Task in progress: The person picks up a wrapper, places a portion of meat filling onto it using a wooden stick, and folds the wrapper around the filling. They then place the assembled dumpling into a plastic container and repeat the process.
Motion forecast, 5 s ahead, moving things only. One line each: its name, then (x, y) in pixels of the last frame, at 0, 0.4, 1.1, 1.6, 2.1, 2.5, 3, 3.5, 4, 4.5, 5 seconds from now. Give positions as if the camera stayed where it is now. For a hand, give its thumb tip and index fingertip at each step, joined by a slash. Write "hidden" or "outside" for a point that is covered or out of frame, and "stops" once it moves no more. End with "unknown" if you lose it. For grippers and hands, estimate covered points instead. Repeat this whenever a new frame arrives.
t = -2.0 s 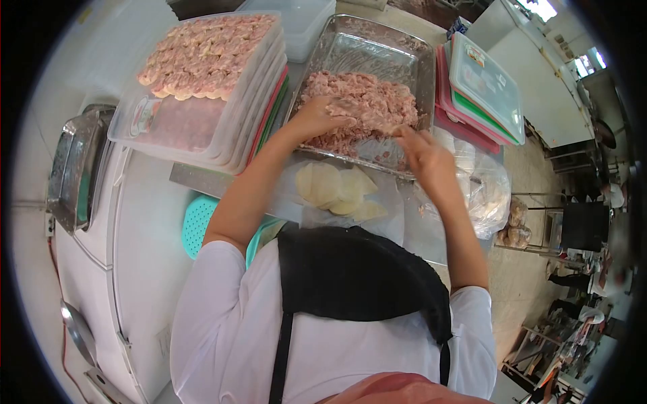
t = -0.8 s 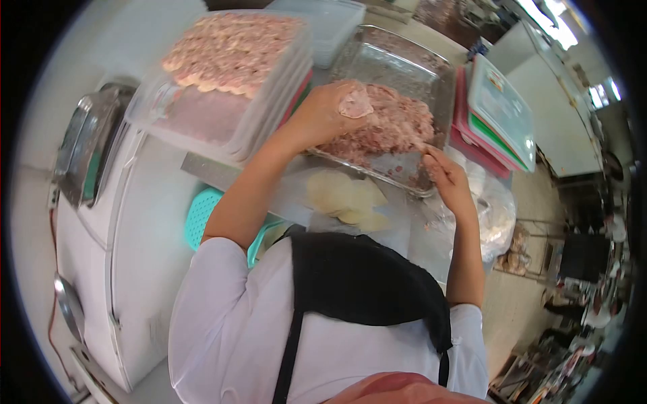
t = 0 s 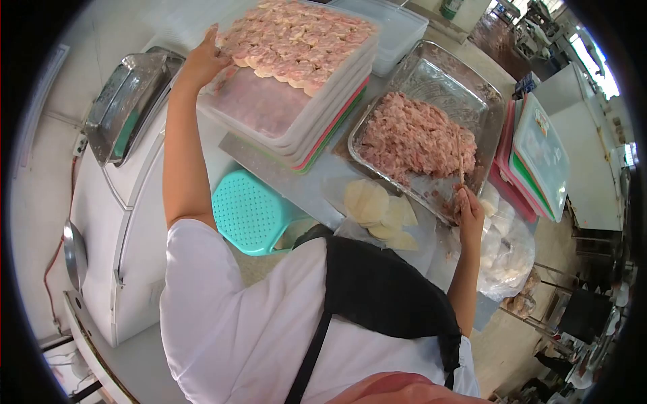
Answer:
wooden stick: (461, 164) (476, 148) (438, 170) (428, 177) (439, 174) (449, 172) (454, 179) (481, 187) (484, 198) (470, 180) (491, 193)
meat-filled dumpling: (223, 46) (237, 40) (237, 40) (237, 40) hidden hidden hidden hidden hidden hidden hidden
round dumpling wrapper: hidden hidden hidden (414, 213) (356, 149) (381, 122) (413, 137) (443, 150) (473, 180) (471, 181) (468, 183)
left hand: (231, 57)/(217, 26) (362, 123)/(366, 103) (407, 227)/(412, 221) (416, 218)/(411, 211) (355, 138)/(357, 126) (371, 108)/(382, 104) (392, 105)/(420, 113) (455, 123)/(456, 118) (478, 198)/(484, 175) (443, 175)/(457, 158) (476, 204)/(473, 177)
right hand: (461, 191)/(455, 187) (474, 191)/(472, 178) (447, 182)/(452, 188) (439, 186)/(445, 193) (400, 175)/(409, 181) (454, 181)/(441, 188) (470, 205)/(473, 197) (493, 209)/(491, 196) (500, 223)/(494, 210) (489, 196)/(488, 188) (511, 213)/(508, 203)

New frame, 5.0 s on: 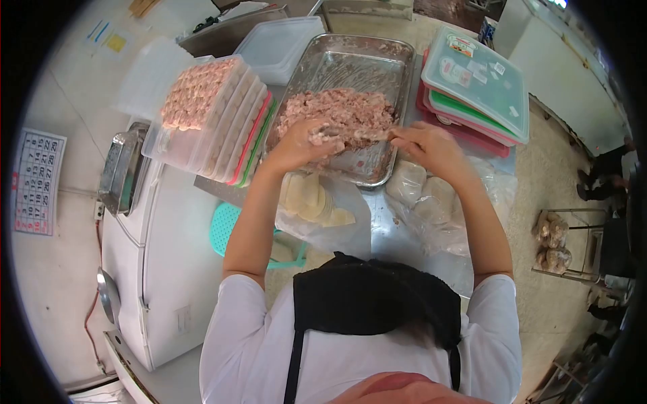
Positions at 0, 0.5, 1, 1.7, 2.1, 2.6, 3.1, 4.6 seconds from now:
wooden stick: (362, 134) (333, 153) (219, 164) (302, 173) (314, 179) (308, 186) (323, 192) (400, 271)
round dumpling wrapper: (322, 136) (296, 150) (189, 174) (156, 120) (158, 121) (164, 119) hidden hidden
small bunch of wrappers: hidden hidden hidden hidden hidden hidden (244, 232) (338, 222)
left hand: (338, 151)/(334, 130) (314, 172)/(316, 138) (201, 189)/(204, 169) (159, 126)/(152, 111) (158, 128)/(153, 114) (166, 124)/(162, 110) (217, 207)/(217, 198) (332, 218)/(333, 216)
right hand: (399, 143)/(397, 135) (373, 171)/(372, 155) (238, 186)/(242, 169) (302, 211)/(311, 201) (310, 220)/(320, 211) (306, 223)/(313, 212) (319, 237)/(329, 224) (408, 306)/(410, 294)

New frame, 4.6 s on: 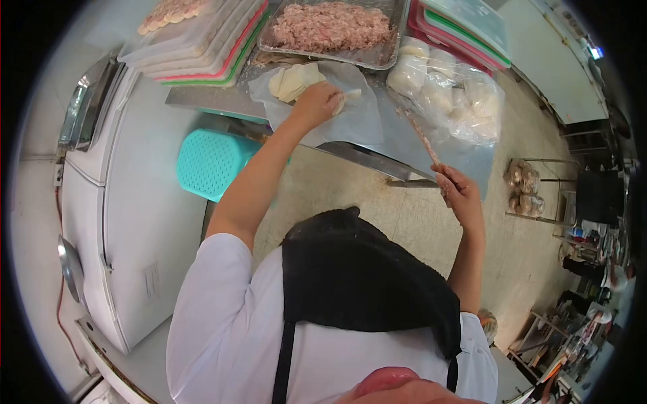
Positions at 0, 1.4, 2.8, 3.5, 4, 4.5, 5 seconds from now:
wooden stick: (424, 139) (392, 293) (425, 343) (320, 191) (326, 99) (364, 62) (297, 55)
small bunch of wrappers: (346, 99) (353, 292) (390, 339) (297, 227) (250, 152) (265, 74) (287, 69)
torn wrapper piece: hidden hidden hidden hidden (333, 145) (374, 98) (377, 93)
left hand: (338, 97)/(339, 97) (348, 304)/(350, 292) (393, 345)/(395, 330) (296, 235)/(302, 218) (245, 146)/(255, 141) (267, 83)/(265, 70) (281, 81)/(280, 73)
right hand: (439, 176)/(434, 168) (359, 314)/(360, 304) (404, 356)/(408, 349) (319, 230)/(320, 226) (315, 141)/(320, 137) (363, 82)/(373, 74) (313, 75)/(315, 70)

